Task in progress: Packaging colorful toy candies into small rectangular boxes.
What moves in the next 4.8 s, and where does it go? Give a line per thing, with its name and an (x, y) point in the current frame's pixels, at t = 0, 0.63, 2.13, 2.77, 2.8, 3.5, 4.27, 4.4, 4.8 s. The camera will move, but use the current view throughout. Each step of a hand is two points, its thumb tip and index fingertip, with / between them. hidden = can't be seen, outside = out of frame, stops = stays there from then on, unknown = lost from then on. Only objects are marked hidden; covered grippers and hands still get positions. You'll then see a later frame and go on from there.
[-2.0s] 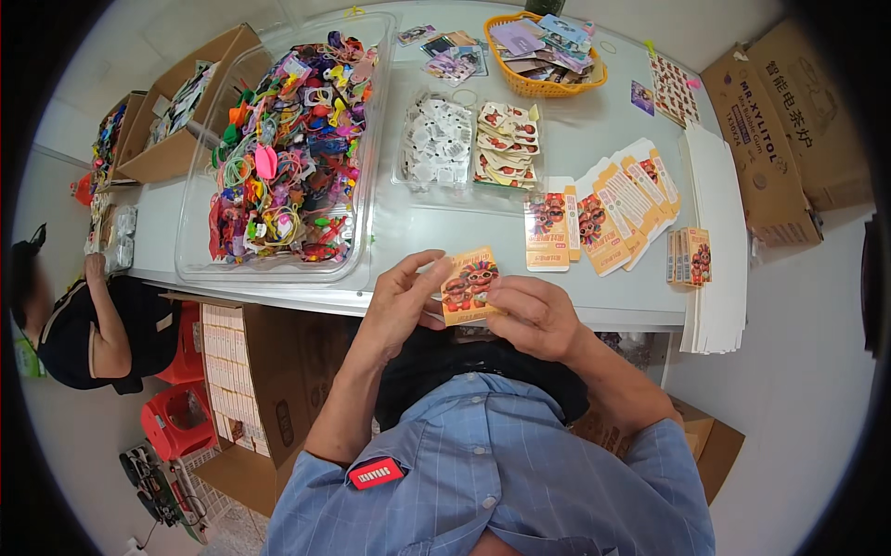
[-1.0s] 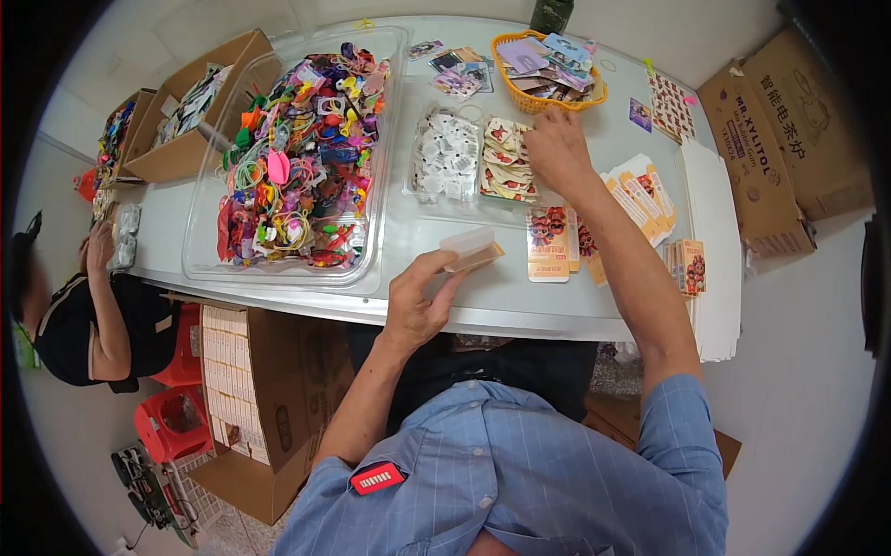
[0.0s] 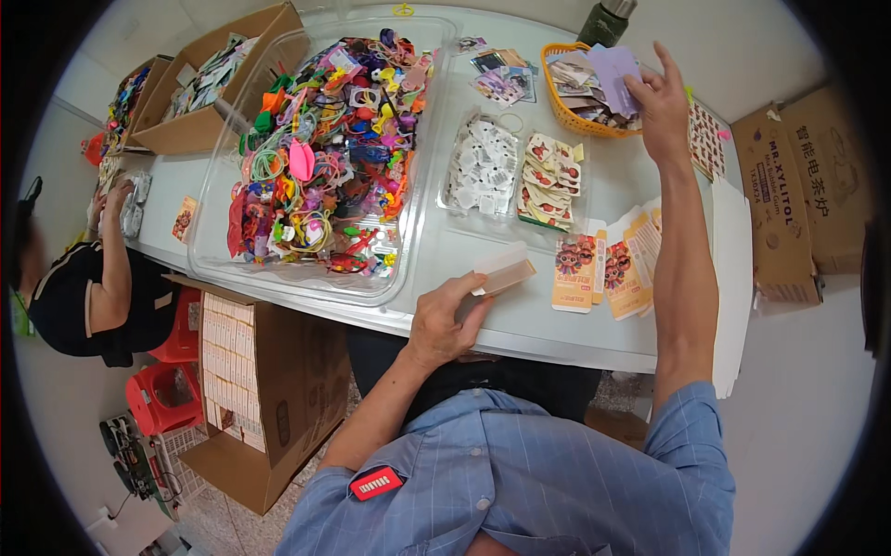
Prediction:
purple photo card: (617, 78) (506, 249) (509, 273) (507, 270) (508, 269) (508, 268) (499, 272) (503, 273) (507, 271)
left hand: (486, 303)/(480, 275) (483, 299)/(476, 260) stops
right hand: (628, 78)/(638, 50) (533, 239)/(533, 215) (496, 200)/(475, 187) (497, 209)/(487, 204) (495, 208)/(485, 203) (478, 200)/(470, 184) (528, 270)/(533, 257) (530, 278)/(532, 263) (571, 187)/(569, 169)

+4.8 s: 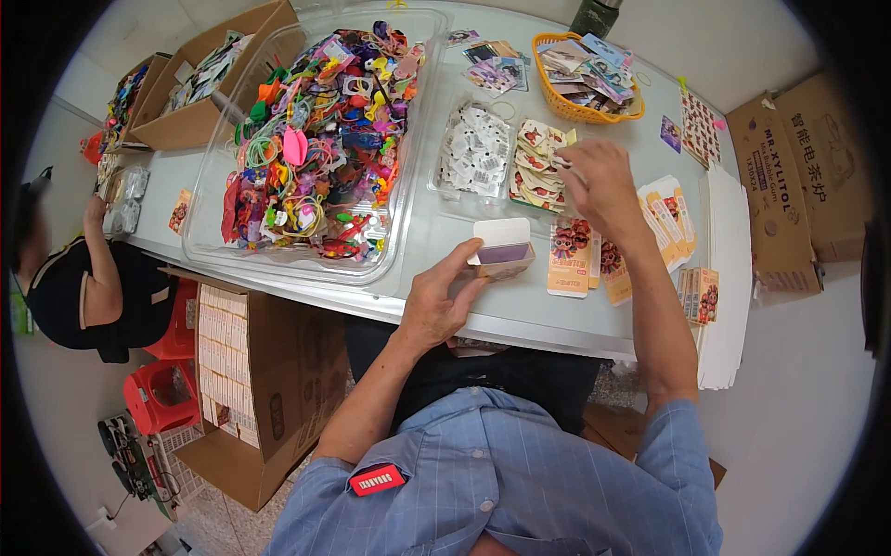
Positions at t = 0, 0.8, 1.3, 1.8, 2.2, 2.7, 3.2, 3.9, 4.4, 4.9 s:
left hand: (483, 284)/(477, 242) (483, 285)/(478, 241) (487, 283)/(485, 239) (495, 284)/(496, 245) (498, 284)/(499, 252) (496, 286)/(497, 241) (497, 289)/(497, 245) (493, 284)/(490, 242) (489, 284)/(484, 241) (488, 286)/(482, 243)
right hand: (566, 172)/(564, 154) (548, 236)/(542, 225) (513, 219)/(508, 197) (380, 219)/(378, 222) (385, 219)/(385, 217) (383, 240)/(381, 241) (397, 254)/(400, 252) (408, 207)/(402, 203) (521, 259)/(514, 249) (535, 257)/(525, 228)

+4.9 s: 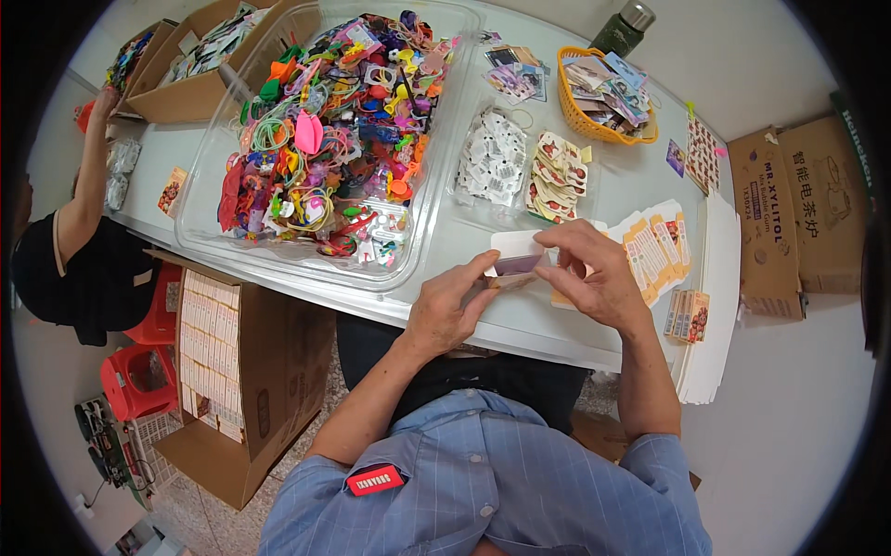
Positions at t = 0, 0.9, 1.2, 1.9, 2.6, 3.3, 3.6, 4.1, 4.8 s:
orange cartoon-printed candy box: (515, 263) (517, 278) (518, 276) (516, 276) (522, 273) (703, 317) (711, 320) stops
orange cartoon-printed candy box: (593, 263) (593, 263) (593, 263) (593, 263) (593, 263) (593, 263) (593, 263) (603, 302) (519, 281)
left hand: (494, 294)/(493, 251) (496, 289)/(508, 267) (494, 286)/(503, 260) (497, 286)/(504, 265) (492, 290)/(504, 278) (507, 284)/(500, 260) (515, 284)/(507, 263) (532, 311)/(525, 254) (500, 295)/(477, 249)
right hand: (546, 271)/(540, 242) (536, 287)/(528, 275) (529, 292)/(523, 279) (528, 287)/(525, 274) (515, 298)/(525, 269) (689, 331)/(712, 313) (593, 299)/(631, 276) (605, 317)/(604, 304) (513, 304)/(516, 279)

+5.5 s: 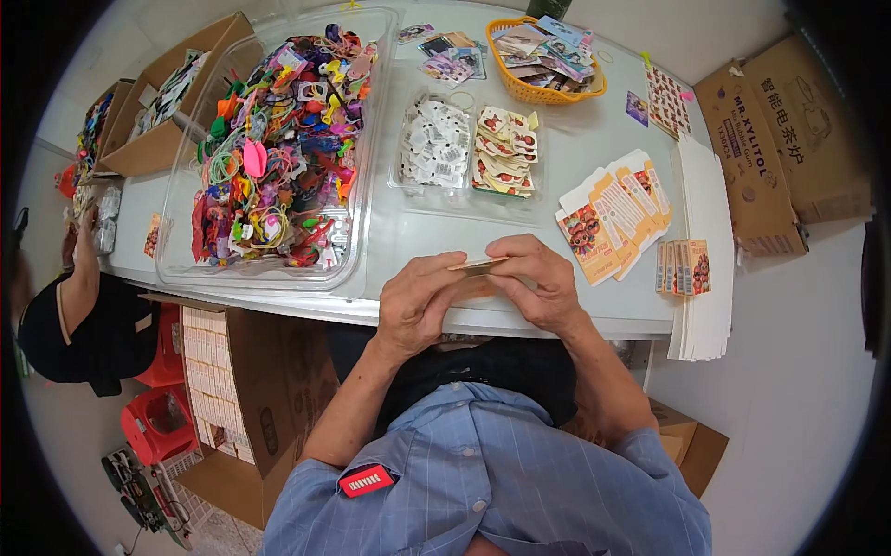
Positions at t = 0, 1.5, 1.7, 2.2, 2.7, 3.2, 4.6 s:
orange cartoon-printed candy box: (477, 267) (466, 278) (458, 277) (465, 266) (465, 266) (473, 250) (471, 253)
purple photo card: (638, 108) (638, 108) (638, 108) (638, 108) (637, 103) (653, 89) (467, 254)
left hand: (459, 289)/(464, 270) (439, 263)/(446, 247) (436, 265)/(436, 236) (450, 295)/(433, 269) (452, 309)/(438, 290) (455, 284)/(450, 257) (454, 284)/(448, 249)
right hand: (492, 285)/(490, 266) (494, 315)/(488, 311) (494, 318)/(484, 315) (635, 100)/(655, 103) (633, 110)/(640, 109) (665, 101)/(669, 81) (503, 247)/(506, 213)

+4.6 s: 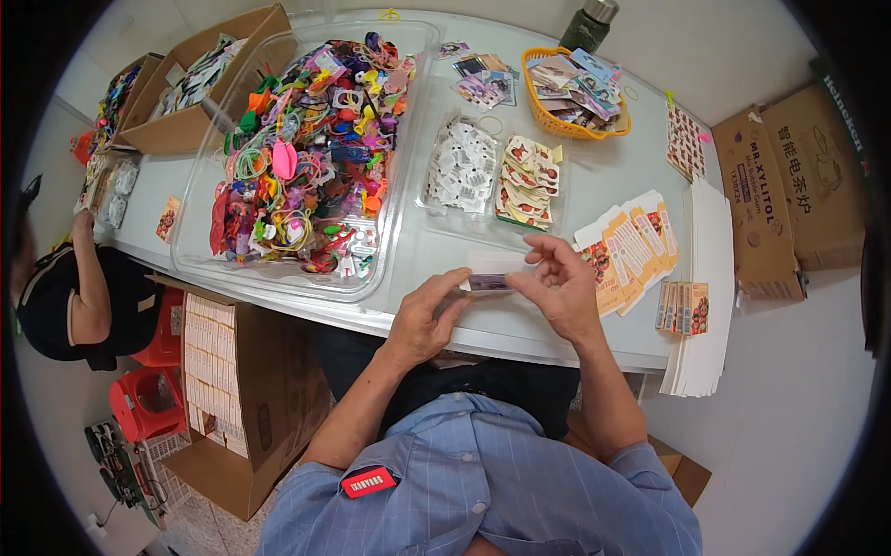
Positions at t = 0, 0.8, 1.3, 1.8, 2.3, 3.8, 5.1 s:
orange cartoon-printed candy box: (491, 281) (504, 273) (500, 271) (497, 270) (502, 277) (507, 271) (495, 276)
purple photo card: (489, 282) (492, 280) (489, 277) (485, 275) (458, 281) (443, 274) (461, 272)
right hand: (519, 276)/(525, 243) (540, 189)/(537, 180) (555, 191)/(553, 184) (518, 273)/(508, 261) (360, 233)/(350, 226) (384, 225)/(381, 218) (502, 268)/(497, 255)

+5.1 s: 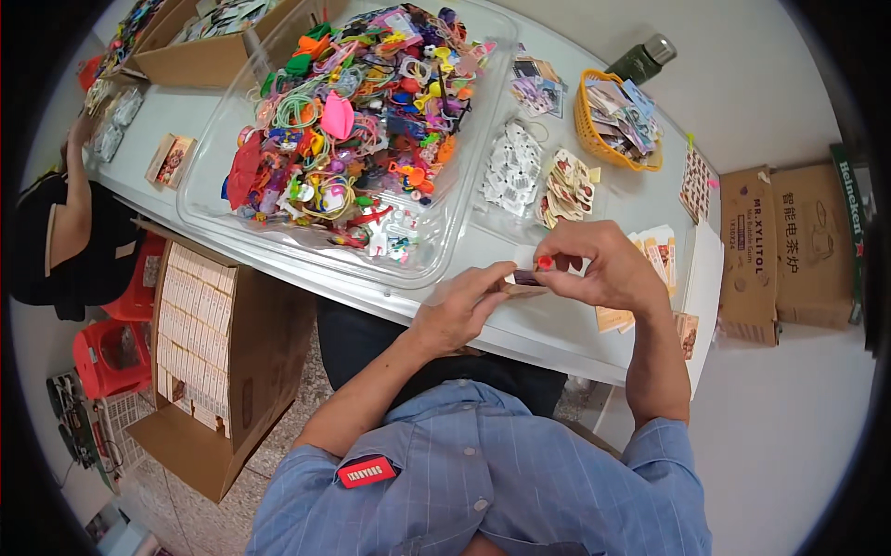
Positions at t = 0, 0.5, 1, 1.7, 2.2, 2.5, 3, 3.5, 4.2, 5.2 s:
orange cartoon-printed candy box: (525, 281) (533, 277) (524, 285) (518, 285) (520, 287) (521, 288) (559, 302) (683, 343) (678, 343) (659, 353)
row of orange candy boxes: (667, 334) (667, 334) (667, 334) (667, 334) (667, 334) (667, 334) (667, 334) (667, 334) (667, 334) (642, 368)
left hand: (501, 299)/(511, 265) (499, 301)/(507, 265) (499, 306)/(519, 278) (510, 294)/(519, 268) (507, 297)/(521, 283) (504, 300)/(519, 290) (528, 303)/(532, 284) (516, 314)/(518, 304) (710, 333)/(692, 292) (621, 364)/(666, 340)
right hand: (547, 277)/(544, 264) (576, 263)/(572, 249) (540, 293)/(533, 275) (540, 302)/(538, 286) (538, 299)/(537, 286) (531, 311)/(533, 291) (557, 331)/(588, 302) (679, 349)/(700, 338) (688, 376)/(646, 361) (619, 373)/(666, 356)

